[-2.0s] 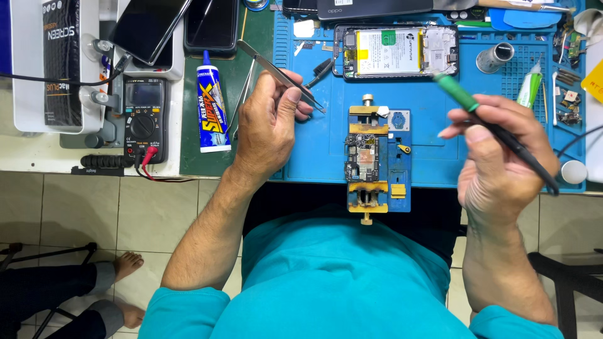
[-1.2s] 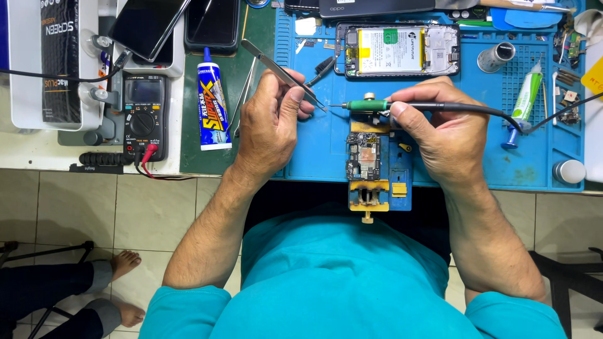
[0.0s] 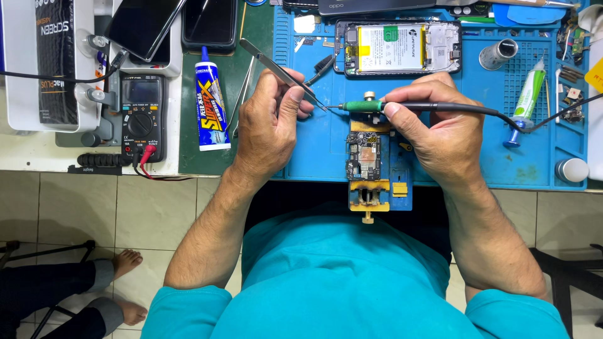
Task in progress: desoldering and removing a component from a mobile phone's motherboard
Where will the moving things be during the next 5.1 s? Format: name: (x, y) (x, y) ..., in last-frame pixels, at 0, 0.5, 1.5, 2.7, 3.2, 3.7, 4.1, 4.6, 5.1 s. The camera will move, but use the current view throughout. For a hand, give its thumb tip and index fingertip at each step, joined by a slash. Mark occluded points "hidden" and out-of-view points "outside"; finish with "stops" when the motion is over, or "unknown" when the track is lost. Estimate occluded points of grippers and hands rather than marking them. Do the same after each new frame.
green-grip soldering iron: (404, 106) (424, 102) (468, 91) hidden hidden hidden outside (481, 152) (451, 147)
dark metal tweezers: (282, 74) (282, 75) (270, 96) (276, 122) (276, 120) (276, 121) (275, 123) (272, 128) (274, 132)
left hand: (298, 87)/(301, 80) (299, 87)/(302, 80) (296, 108)/(295, 96) (301, 129)/(297, 118) (300, 125)/(297, 112) (300, 128)/(296, 117) (301, 130)/(296, 118) (302, 134)/(295, 121) (301, 135)/(295, 120)

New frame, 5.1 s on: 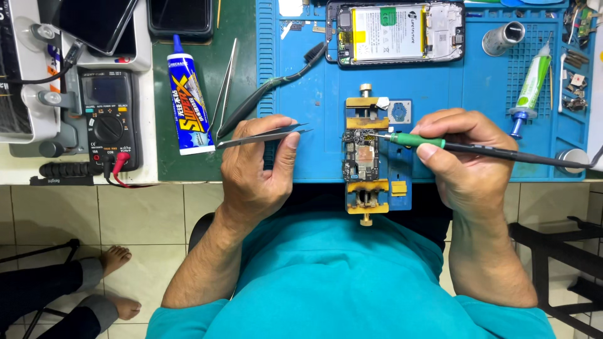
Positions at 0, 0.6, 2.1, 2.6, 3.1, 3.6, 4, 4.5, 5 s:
green-grip soldering iron: (457, 148) (447, 145) stops

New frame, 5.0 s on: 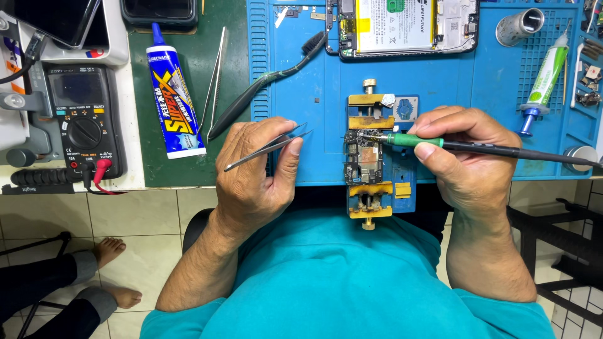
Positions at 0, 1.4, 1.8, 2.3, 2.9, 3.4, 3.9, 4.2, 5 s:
green-grip soldering iron: (456, 146) (464, 147) (507, 175) (514, 239) (532, 238) (561, 250) (518, 240) (562, 225) (494, 191)
dark metal tweezers: (267, 149) (265, 150) (259, 191) (344, 212) (370, 211) (364, 194) (374, 94) (375, 127) (278, 145)
blue and gold PCB holder with motherboard: (380, 154) (380, 154) (380, 154) (383, 160) (393, 161) (407, 164) (401, 157) (413, 154) (404, 133)
left hand: (298, 141)/(290, 128) (295, 143)/(290, 128) (286, 185)/(293, 174) (347, 222)/(339, 228) (368, 223)/(348, 234) (370, 210)/(368, 214) (353, 105)/(335, 115) (346, 137)/(329, 145) (288, 163)/(315, 140)
right hand: (418, 145)/(428, 132) (427, 146)/(434, 132) (471, 171)/(477, 158) (488, 237)/(485, 222) (505, 233)/(499, 219) (539, 249)/(534, 236) (506, 242)/(500, 228) (546, 223)/(542, 209) (456, 179)/(469, 168)

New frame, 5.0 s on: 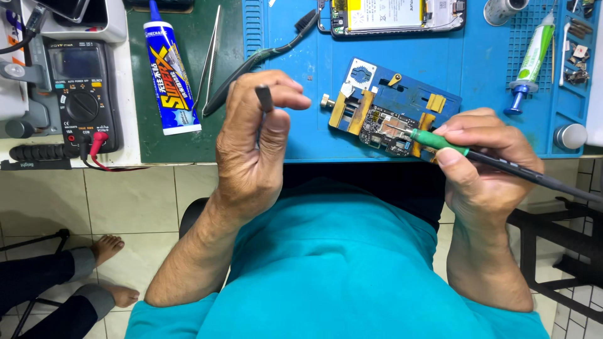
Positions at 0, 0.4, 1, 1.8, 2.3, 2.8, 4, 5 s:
green-grip soldering iron: (481, 157) (467, 157) (457, 163) stops
dark metal tweezers: (267, 102) (272, 117) (291, 135) (292, 137) (292, 140) (293, 145) stops
left hand: (275, 115)/(303, 102) (285, 120)/(291, 100) (329, 135)/(329, 118) (326, 137)/(327, 120) (327, 140)/(325, 124) stops
right hand: (443, 148)/(456, 137) (430, 148)/(442, 139) (423, 151)/(434, 142) (419, 156)/(430, 147) (421, 152)/(431, 145) stops

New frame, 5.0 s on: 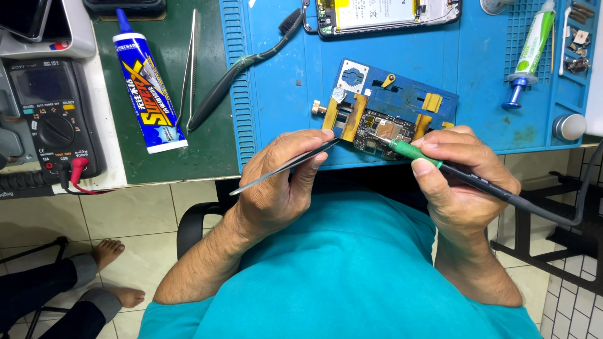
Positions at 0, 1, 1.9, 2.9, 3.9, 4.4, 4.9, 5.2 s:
green-grip soldering iron: (453, 170) (453, 170) (457, 172) (464, 171) (546, 187) (542, 179) (538, 180) (528, 195)
dark metal tweezers: (285, 166) (286, 166) (286, 166) (286, 167) (275, 152) (269, 158) (274, 141) (275, 135)
right hand: (418, 157)/(427, 149) (417, 158)/(428, 148) (420, 159)/(431, 149) (426, 158)/(440, 147) (522, 178)/(528, 159) (521, 169)/(523, 155) (520, 179)/(513, 165) (511, 195)/(501, 181)

